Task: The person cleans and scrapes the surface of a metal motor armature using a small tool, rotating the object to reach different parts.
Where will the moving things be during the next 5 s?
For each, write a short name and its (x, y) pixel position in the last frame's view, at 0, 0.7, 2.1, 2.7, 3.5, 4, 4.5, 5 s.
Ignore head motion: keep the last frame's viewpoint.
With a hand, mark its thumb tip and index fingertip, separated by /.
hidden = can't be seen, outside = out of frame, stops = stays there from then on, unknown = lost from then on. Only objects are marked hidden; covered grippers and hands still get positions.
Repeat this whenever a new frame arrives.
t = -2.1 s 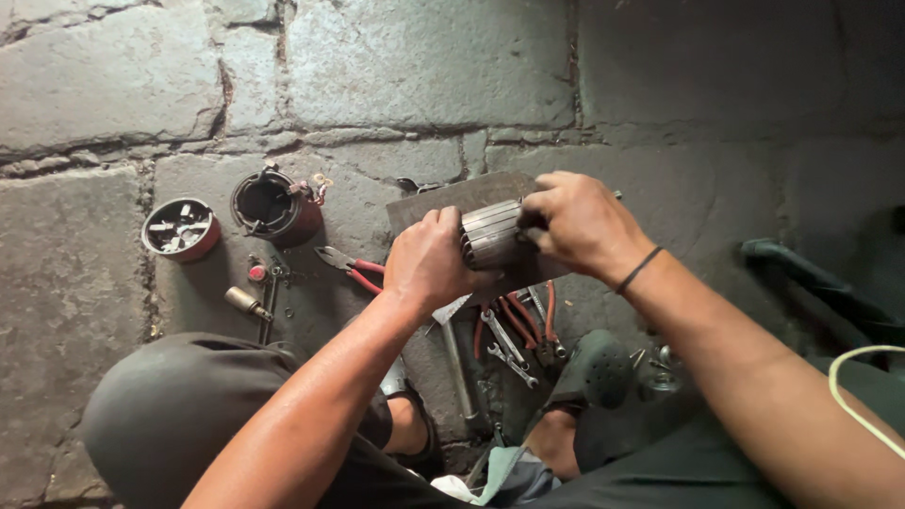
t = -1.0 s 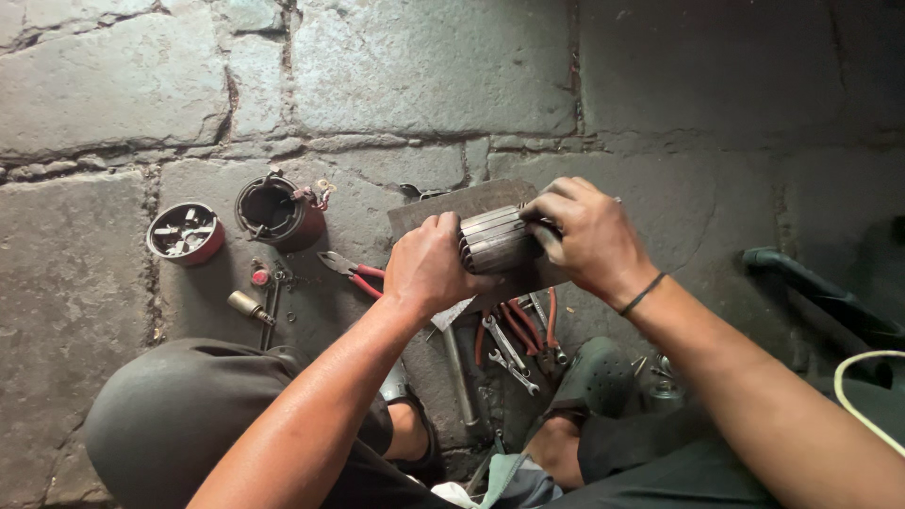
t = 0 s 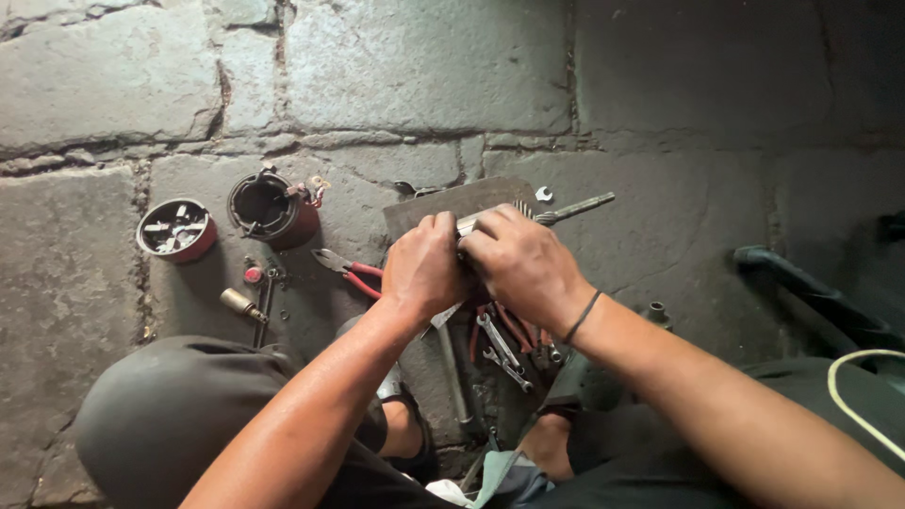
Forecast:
small dark piece of sandpaper: (511, 231) (515, 228) (565, 217) (571, 246) (577, 283) (564, 252) (541, 216) (536, 219)
left hand: (478, 266)/(448, 231) (493, 280)/(448, 234) (487, 283)/(446, 232) (490, 277)/(445, 231) (490, 277)/(446, 233) (483, 269)/(441, 204) (489, 278)/(450, 215) (490, 280)/(451, 214)
right hand: (484, 256)/(478, 250) (514, 230)/(513, 218) (568, 225)/(567, 210) (571, 281)/(539, 205) (604, 278)/(547, 225) (591, 254)/(567, 241) (532, 226)/(529, 208) (530, 226)/(532, 210)

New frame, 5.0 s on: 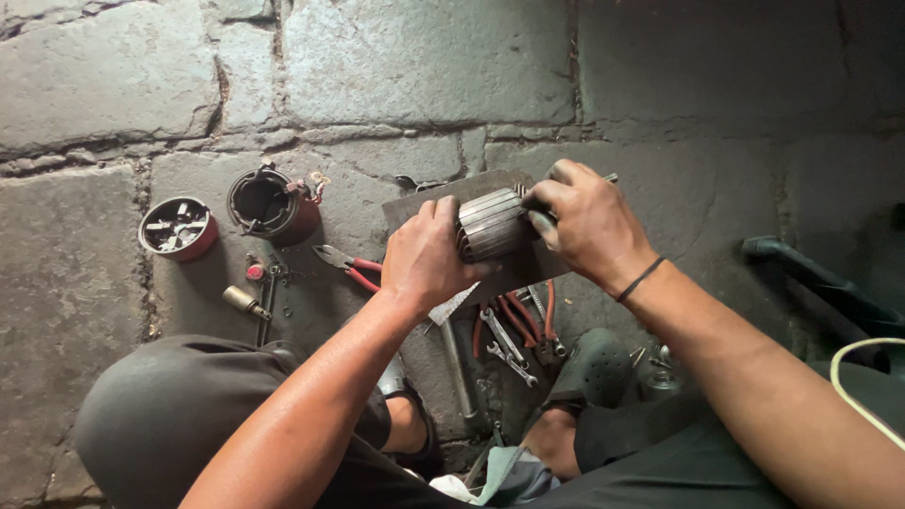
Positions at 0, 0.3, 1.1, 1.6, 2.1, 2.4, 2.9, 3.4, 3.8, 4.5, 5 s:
small dark piece of sandpaper: (537, 209) (533, 213) (517, 220) (520, 218) (503, 234) (533, 208) (529, 217) (518, 224) (537, 207) (484, 246) (509, 224)
right hand: (532, 217)/(533, 201) (532, 221)/(531, 203) (519, 230)/(514, 213) (519, 227)/(524, 212) (507, 232)/(508, 221) (536, 218)/(527, 204) (533, 218)/(530, 206) (525, 227)/(521, 211) (537, 220)/(536, 199) (494, 239)/(493, 231) (510, 232)/(513, 218)

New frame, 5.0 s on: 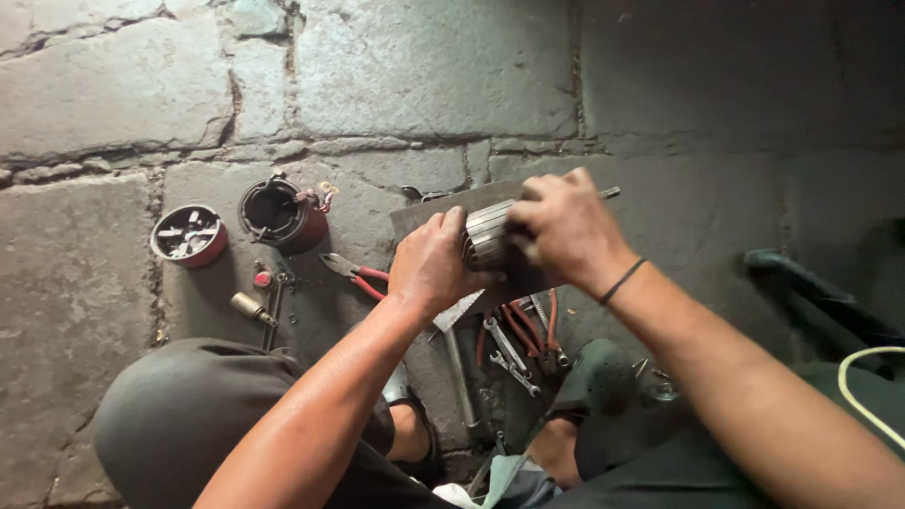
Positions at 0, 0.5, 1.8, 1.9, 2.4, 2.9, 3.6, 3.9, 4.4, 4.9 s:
small dark piece of sandpaper: (515, 230) (529, 223) (518, 228) (564, 213) hidden hidden (548, 218) (537, 225) (532, 228) (516, 236)
right hand: (515, 238)/(518, 224) (525, 235)/(528, 221) (528, 227)/(526, 219) (569, 217)/(568, 208) (590, 268)/(551, 197) (526, 291)/(491, 227) (545, 228)/(541, 204) (531, 233)/(536, 219) (531, 231)/(529, 219) (526, 235)/(522, 229)

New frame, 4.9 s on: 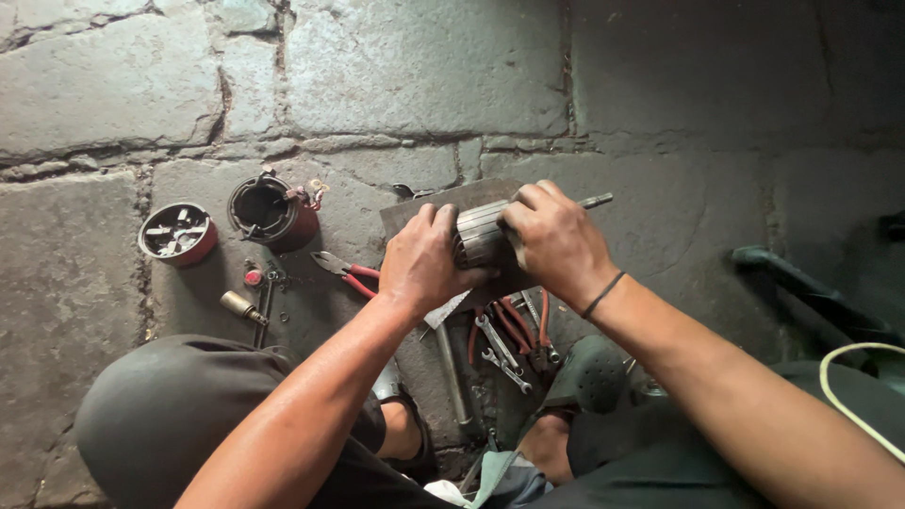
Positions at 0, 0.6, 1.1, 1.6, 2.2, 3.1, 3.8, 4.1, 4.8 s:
small dark piece of sandpaper: (508, 230) (497, 238) (513, 228) (533, 220) (498, 236) (469, 249) (532, 217) (482, 246) (571, 207)
right hand: (518, 230)/(514, 223) (504, 238)/(499, 228) (511, 234)/(508, 220) (527, 234)/(525, 216) (506, 234)/(508, 226) (496, 241)/(481, 232) (532, 224)/(528, 210) (504, 244)/(493, 233) (574, 209)/(563, 204)

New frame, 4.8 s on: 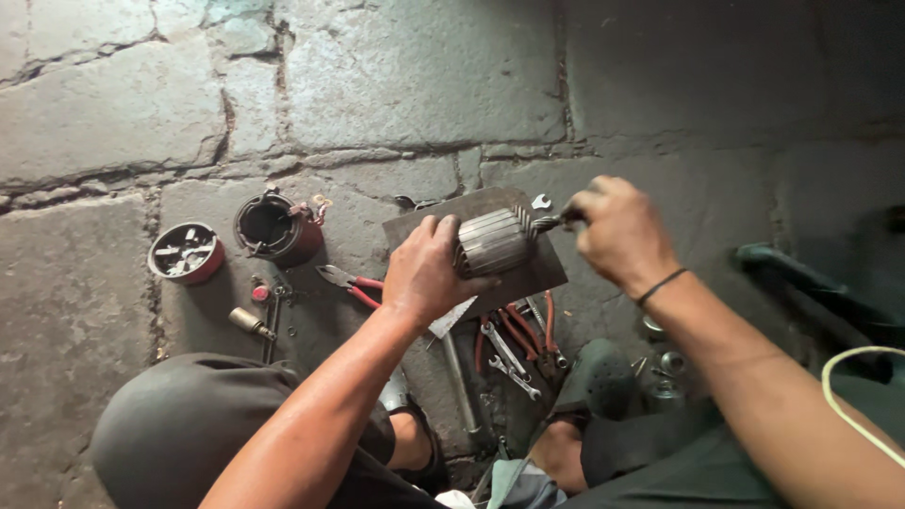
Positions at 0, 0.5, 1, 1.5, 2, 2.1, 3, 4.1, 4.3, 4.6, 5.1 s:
small dark piece of sandpaper: (573, 216) (579, 209) (565, 233) hidden hidden hidden hidden hidden hidden hidden hidden
flat metal scraper blade: (451, 317) (451, 317) (451, 317) (451, 317) (449, 316) (470, 296) (535, 232) (516, 239) (509, 242) (518, 237) (531, 229)
right hand: (576, 218)/(564, 213) (579, 193)/(575, 190) (573, 213)/(555, 209) (536, 278)/(519, 264) (487, 338)/(469, 318) (477, 343)/(443, 313) (556, 240)/(541, 225) (536, 246)/(529, 233) (538, 245)/(530, 231) (536, 239)/(530, 227) (543, 231)/(540, 218)

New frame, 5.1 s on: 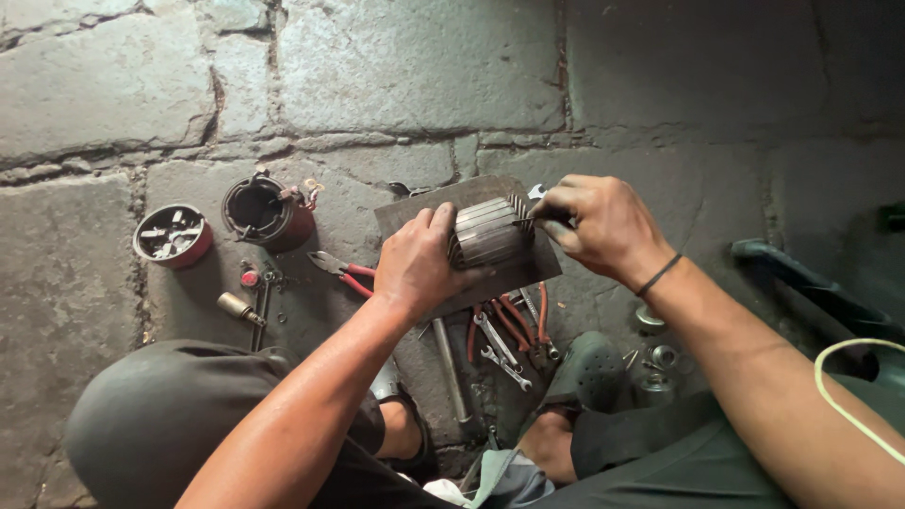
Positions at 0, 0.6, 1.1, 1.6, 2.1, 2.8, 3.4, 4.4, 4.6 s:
flat metal scraper blade: (530, 221) (529, 220) (551, 184) (567, 184) (567, 208) (566, 198) stops
left hand: (486, 275)/(450, 207) (489, 276)/(448, 213) (483, 281)/(446, 218) (492, 275)/(446, 222) (494, 284)/(452, 224) (494, 275)/(444, 224) (494, 263)/(446, 216) stops
right hand: (541, 223)/(538, 210) (539, 226)/(536, 210) (563, 195)/(565, 171) (579, 215)/(547, 158) (558, 200)/(544, 207) (564, 184)/(543, 201) (563, 179)/(537, 202) (555, 180)/(536, 203) (555, 182)/(535, 205)

